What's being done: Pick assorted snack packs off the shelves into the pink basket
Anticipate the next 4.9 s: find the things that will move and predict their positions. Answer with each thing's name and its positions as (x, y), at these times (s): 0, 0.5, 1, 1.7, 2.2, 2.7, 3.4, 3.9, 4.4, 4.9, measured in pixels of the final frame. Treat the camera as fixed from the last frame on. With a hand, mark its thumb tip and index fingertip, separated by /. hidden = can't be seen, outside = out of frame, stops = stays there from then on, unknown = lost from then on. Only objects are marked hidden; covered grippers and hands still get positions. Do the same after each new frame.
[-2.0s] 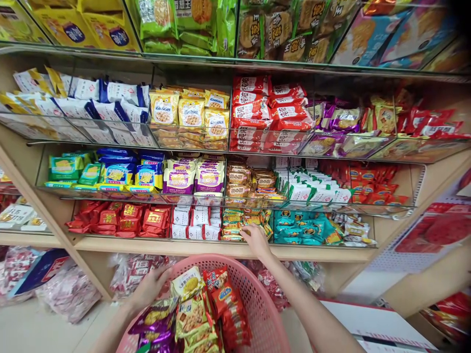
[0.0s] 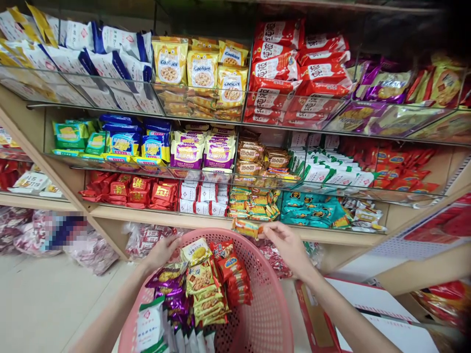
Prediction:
pink plastic basket: (206, 306) (208, 321) (207, 318) (207, 320) (206, 321) (207, 323) stops
orange and green snack pack: (247, 227) (237, 336) (232, 347) (229, 343) (229, 344) (224, 344) outside outside stops
right hand: (266, 228)/(262, 230) (253, 326)/(250, 337) (246, 328)/(245, 330) (238, 328)/(239, 327) (245, 329)/(240, 328) outside/(227, 332) outside/(227, 352) outside outside/(222, 349) outside

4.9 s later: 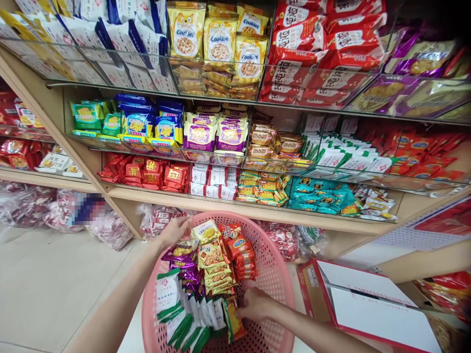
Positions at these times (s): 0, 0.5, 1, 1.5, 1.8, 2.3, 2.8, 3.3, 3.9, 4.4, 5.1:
pink plastic basket: (218, 291) (216, 278) (217, 271) (218, 268) (217, 268) (217, 269) (216, 271) (216, 279) (216, 290) (217, 290) (217, 286)
orange and green snack pack: hidden hidden hidden hidden hidden hidden (257, 184) (267, 210) (241, 313) (235, 310) (234, 310)
right hand: (240, 317)/(245, 316) (252, 215)/(250, 220) (252, 182)/(249, 170) (250, 179)/(249, 172) (253, 179)/(249, 171) (255, 186)/(247, 175) (256, 191)/(248, 180) (268, 219)/(275, 202) (250, 323)/(242, 304) (240, 325)/(234, 291) (232, 330)/(229, 306)

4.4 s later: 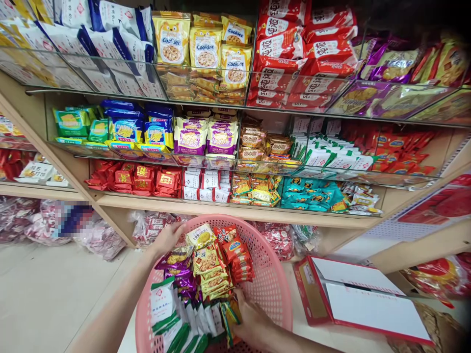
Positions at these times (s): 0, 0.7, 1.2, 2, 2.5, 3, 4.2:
pink plastic basket: (213, 295) (213, 290) (213, 286) (213, 281) (214, 281) (214, 287) (214, 287)
orange and green snack pack: hidden hidden hidden (262, 191) (272, 199) (247, 236) (229, 311)
right hand: (238, 328)/(232, 294) (230, 334)/(226, 310) (229, 343)/(219, 312) (260, 198)/(257, 187) (272, 200)/(267, 195) (248, 233)/(240, 233) (229, 314)/(233, 302)

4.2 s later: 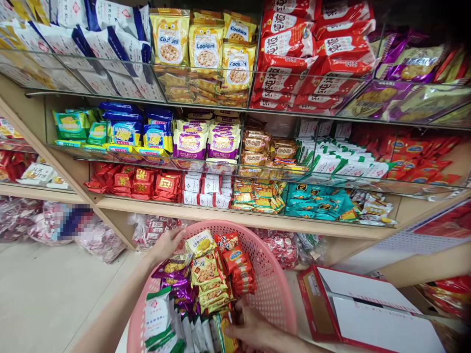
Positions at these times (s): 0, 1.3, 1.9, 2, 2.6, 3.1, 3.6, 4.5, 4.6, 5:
orange and green snack pack: (227, 331) (213, 326) (213, 326) (213, 326) (213, 326) hidden hidden hidden hidden hidden
orange and green snack pack: hidden (244, 194) (241, 193) (241, 192) (232, 293) (219, 336) (219, 333) (219, 329) (219, 328) (215, 322)
right hand: (227, 332)/(232, 317) (242, 202)/(241, 194) (241, 201)/(241, 196) (241, 201)/(241, 195) (242, 293)/(243, 286) (222, 334)/(229, 320) unknown

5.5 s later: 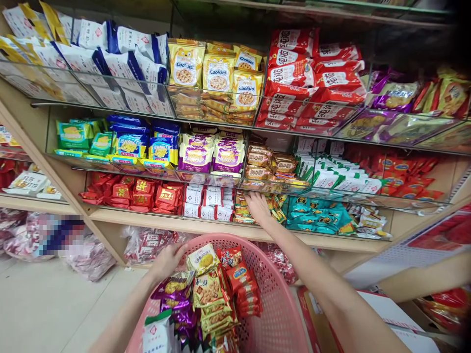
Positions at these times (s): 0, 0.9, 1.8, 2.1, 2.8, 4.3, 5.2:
pink plastic basket: (217, 312) (217, 330) (219, 333) (218, 334) (216, 318) (217, 328) (220, 334)
orange and green snack pack: (252, 204) (232, 317) outside outside (225, 351) (225, 351) hidden
orange and green snack pack: hidden hidden hidden hidden hidden (269, 211) outside
right hand: (251, 202)/(245, 197) (231, 322)/(226, 306) outside/(234, 348) outside/(234, 347) (265, 215)/(262, 210) (267, 208)/(266, 205) outside/(225, 349)

